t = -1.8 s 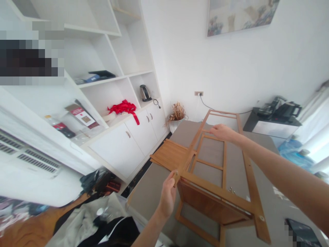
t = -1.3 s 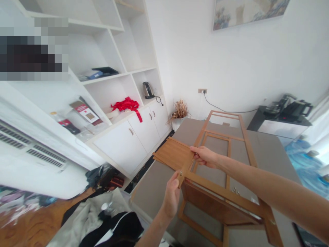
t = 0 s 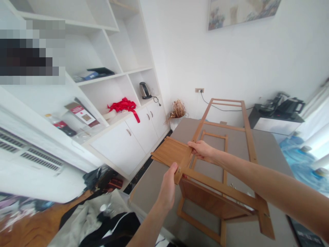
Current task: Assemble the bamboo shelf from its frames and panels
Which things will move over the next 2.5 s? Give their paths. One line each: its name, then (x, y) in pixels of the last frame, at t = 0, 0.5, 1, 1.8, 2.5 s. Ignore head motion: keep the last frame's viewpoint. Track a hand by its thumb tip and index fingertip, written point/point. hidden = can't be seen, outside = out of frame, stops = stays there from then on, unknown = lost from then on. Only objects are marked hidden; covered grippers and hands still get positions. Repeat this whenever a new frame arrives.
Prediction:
left hand: (176, 164)/(186, 168) (179, 168)/(183, 172) (181, 169)/(182, 172) (180, 169)/(183, 171) (179, 171)/(179, 171)

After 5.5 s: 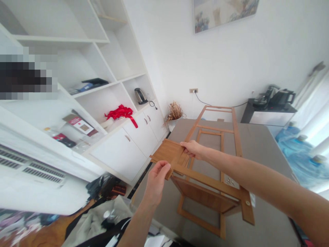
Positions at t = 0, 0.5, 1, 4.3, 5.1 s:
left hand: (170, 165)/(169, 167) (169, 168)/(168, 169) (169, 169)/(169, 170) (172, 158)/(172, 156) (169, 166)/(174, 165)

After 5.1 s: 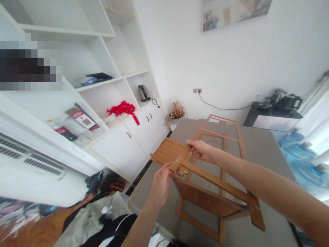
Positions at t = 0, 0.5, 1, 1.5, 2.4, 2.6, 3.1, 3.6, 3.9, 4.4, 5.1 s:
long bamboo side frame: (221, 136) (219, 136) (218, 136) (221, 137) (225, 136) (226, 136) (228, 135) stops
left hand: (173, 167)/(178, 166) (176, 178)/(179, 174) (179, 176)/(179, 169) (177, 176)/(179, 169) (180, 165)/(184, 170) (179, 165)/(183, 167) (179, 164)/(182, 165) (182, 165)/(183, 170) stops

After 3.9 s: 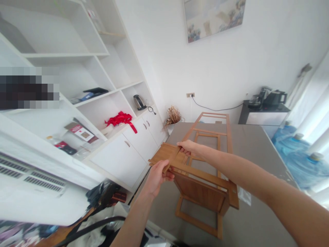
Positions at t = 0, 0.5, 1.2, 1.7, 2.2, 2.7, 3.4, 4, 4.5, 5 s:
long bamboo side frame: (210, 132) (211, 131) (210, 131) (209, 132) (206, 129) (200, 130) (202, 125) (203, 123) (206, 124) (213, 125)

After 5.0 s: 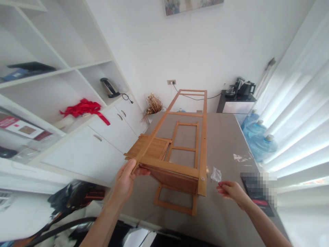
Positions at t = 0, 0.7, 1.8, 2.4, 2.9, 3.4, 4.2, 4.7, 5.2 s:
long bamboo side frame: (186, 115) (178, 118) (150, 121) (150, 125) (150, 128) (149, 129) (148, 132) (146, 131) (148, 129)
silver hex key: hidden (191, 153) (111, 166) (116, 165) (116, 164) hidden hidden hidden (102, 172)
left hand: (137, 161)/(143, 160) (129, 164)/(138, 165) (117, 172)/(128, 172) (118, 170)/(129, 169) (119, 169)/(130, 171) (117, 169)/(128, 172) (116, 171)/(126, 175) stops
right hand: (221, 188)/(221, 187) (188, 150)/(186, 149) (106, 166)/(108, 174) (110, 166)/(110, 173) (109, 166)/(108, 173) (105, 173)/(111, 177) (109, 169)/(115, 172) (107, 178)/(116, 177) (108, 172)/(117, 177)

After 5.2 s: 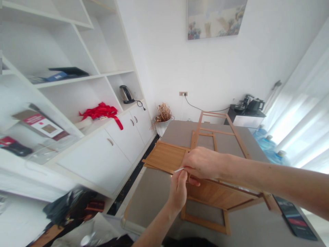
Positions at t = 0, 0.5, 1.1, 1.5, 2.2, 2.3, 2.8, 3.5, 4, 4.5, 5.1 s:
silver hex key: (179, 169) (183, 158) (190, 168) (195, 176) (184, 157) (185, 159) (185, 166) (183, 176) (182, 160) (189, 168) (197, 179)
right hand: (187, 169)/(194, 175) (188, 164)/(180, 155) (190, 167)/(199, 172) (190, 170)/(197, 176) (185, 162)/(192, 166) (187, 163)/(193, 166) (189, 168)/(191, 173) (196, 178)/(200, 176) (187, 167)/(195, 170) (191, 173)/(195, 173) (196, 180)/(199, 177)

